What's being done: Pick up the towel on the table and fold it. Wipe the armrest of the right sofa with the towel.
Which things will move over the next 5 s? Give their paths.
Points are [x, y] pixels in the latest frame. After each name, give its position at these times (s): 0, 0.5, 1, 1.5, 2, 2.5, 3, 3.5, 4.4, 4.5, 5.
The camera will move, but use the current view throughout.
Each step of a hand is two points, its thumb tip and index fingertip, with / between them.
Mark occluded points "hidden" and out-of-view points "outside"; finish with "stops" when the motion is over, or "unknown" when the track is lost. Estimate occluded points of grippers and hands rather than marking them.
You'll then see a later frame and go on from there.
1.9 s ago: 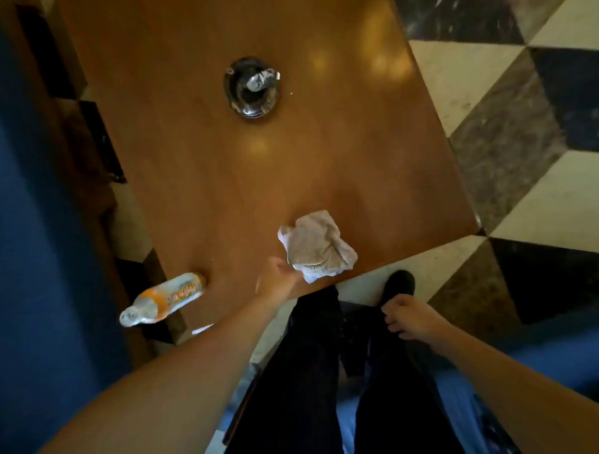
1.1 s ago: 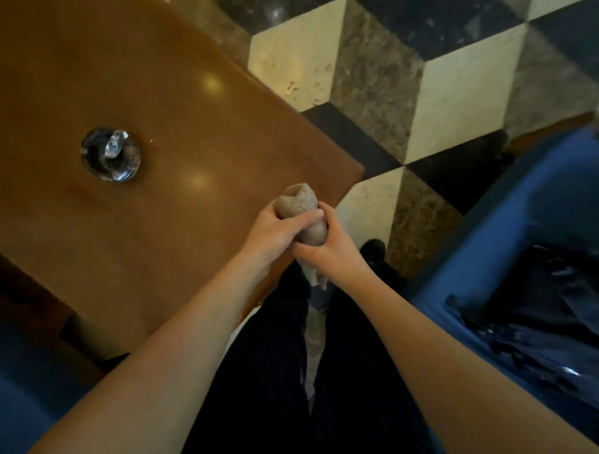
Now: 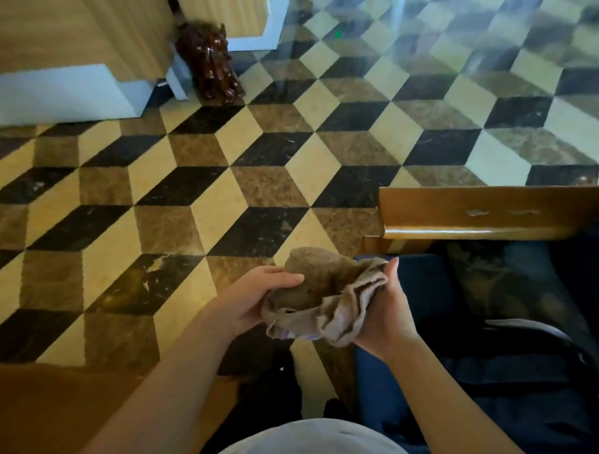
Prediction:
gray towel: [323, 296] [288, 197] [333, 137] [408, 114] [455, 133] [432, 67] [457, 54] [513, 96] [444, 175] [432, 169] [448, 198]
left hand: [302, 277]/[310, 279] [268, 169]/[281, 169] [313, 120]/[319, 111] [402, 105]/[411, 97] [461, 109]/[471, 112] [449, 57]/[460, 61] [473, 45]/[484, 46] [538, 95]/[540, 103] [542, 171]/[539, 176] [546, 175]/[543, 180] [551, 191]/[551, 196]
right hand: [382, 254]/[333, 260] [328, 192]/[317, 193] [360, 133]/[358, 132] [421, 116]/[418, 112] [514, 133]/[479, 131] [455, 51]/[448, 61] [493, 38]/[484, 46] [522, 91]/[521, 99] [451, 172]/[454, 183] [443, 166]/[441, 177] [477, 190]/[444, 207]

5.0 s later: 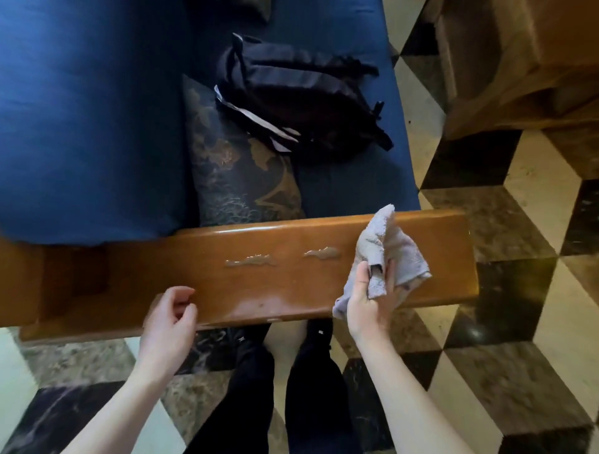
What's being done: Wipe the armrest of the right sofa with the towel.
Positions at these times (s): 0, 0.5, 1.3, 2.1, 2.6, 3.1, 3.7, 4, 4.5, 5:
gray towel: [384, 260] [373, 253] [336, 259] [251, 268] [230, 275] [334, 267] [443, 254] [420, 256] [232, 278] [170, 291]
left hand: [193, 302]/[197, 291] [205, 284]/[194, 255] [214, 283]/[202, 254] [160, 299]/[149, 270] [161, 296]/[147, 271] [246, 292]/[236, 262] [304, 297]/[298, 269] [279, 311]/[274, 280] [138, 323]/[120, 304] [109, 327]/[93, 310]
right hand: [360, 258]/[376, 257] [333, 261]/[354, 233] [312, 256]/[332, 226] [217, 278]/[226, 239] [214, 299]/[197, 271] [313, 286]/[303, 252] [430, 249]/[448, 226] [408, 254]/[430, 233] [207, 292]/[214, 254] [159, 337]/[135, 309]

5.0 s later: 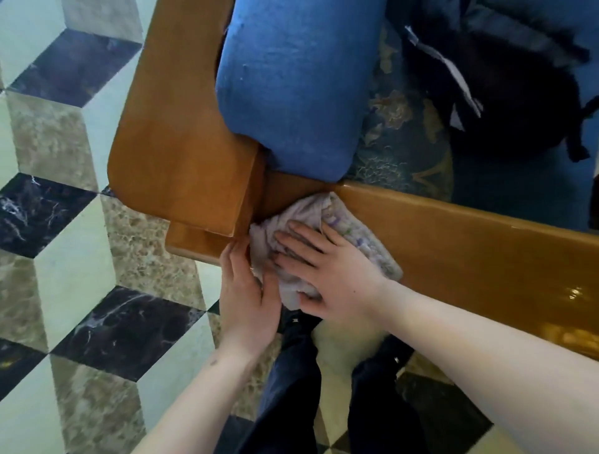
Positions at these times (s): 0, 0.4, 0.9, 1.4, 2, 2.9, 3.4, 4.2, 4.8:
gray towel: [320, 245] [422, 264] outside outside [320, 248] outside [565, 299] [290, 275] outside
left hand: [264, 264]/[249, 239] [382, 271]/[347, 242] [574, 325]/[553, 286] [438, 304]/[422, 268] [265, 273]/[259, 254] outside [520, 291]/[515, 302] [252, 282]/[250, 286] unknown
right hand: [298, 291]/[280, 252] [402, 295]/[384, 252] outside outside [281, 264]/[294, 220] outside [523, 298]/[543, 267] [264, 283]/[268, 262] outside

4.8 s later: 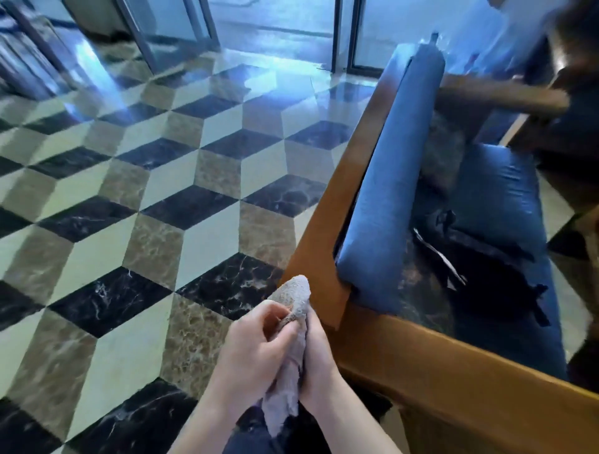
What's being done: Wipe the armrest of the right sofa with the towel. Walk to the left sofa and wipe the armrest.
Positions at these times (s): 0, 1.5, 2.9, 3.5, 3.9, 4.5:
gray towel: [288, 346] [247, 66] [381, 15] [426, 20] [446, 33] [445, 63]
left hand: [297, 324]/[299, 325] [224, 46]/[225, 36] outside outside [468, 18]/[482, 22] [484, 58]/[491, 69]
right hand: [298, 300]/[263, 314] [249, 52]/[258, 50] [395, 12]/[392, 11] [438, 17]/[435, 24] [457, 34]/[453, 38] [451, 63]/[442, 70]

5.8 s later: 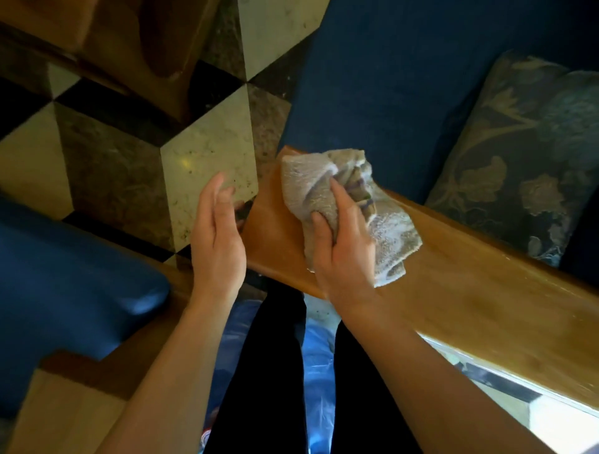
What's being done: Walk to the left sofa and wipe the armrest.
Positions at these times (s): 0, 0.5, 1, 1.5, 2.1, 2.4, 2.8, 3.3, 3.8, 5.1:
gray towel: [346, 213] [344, 239] [549, 328] outside [493, 300] [343, 213] [306, 252] [546, 343] outside [408, 269]
left hand: [222, 190]/[218, 171] [269, 228]/[262, 201] [456, 322]/[464, 284] [554, 360]/[567, 320] [303, 262]/[295, 223] [213, 252]/[204, 215] [241, 262]/[241, 226] [364, 290]/[376, 255] [466, 340]/[480, 303] [330, 257]/[329, 229]
right hand: [316, 212]/[330, 182] [320, 270]/[310, 246] [532, 345]/[512, 316] outside [443, 286]/[481, 262] [298, 231]/[310, 189] [301, 298]/[271, 278] [518, 367]/[497, 326] [593, 367]/outside [374, 306]/[380, 267]

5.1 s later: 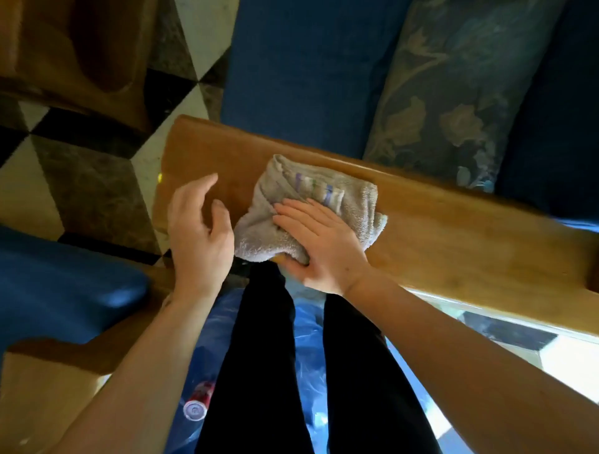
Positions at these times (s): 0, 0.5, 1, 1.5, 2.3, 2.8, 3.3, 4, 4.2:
gray towel: [309, 209] [528, 255] [449, 241] [43, 368] [26, 419] [19, 440] outside outside outside
left hand: [217, 204]/[216, 180] [415, 214]/[401, 191] [326, 241]/[318, 216] [28, 428]/[22, 413] outside outside outside outside outside
right hand: [283, 248]/[281, 211] [504, 280]/[512, 247] [408, 263]/[418, 225] [39, 334]/[18, 332] unknown

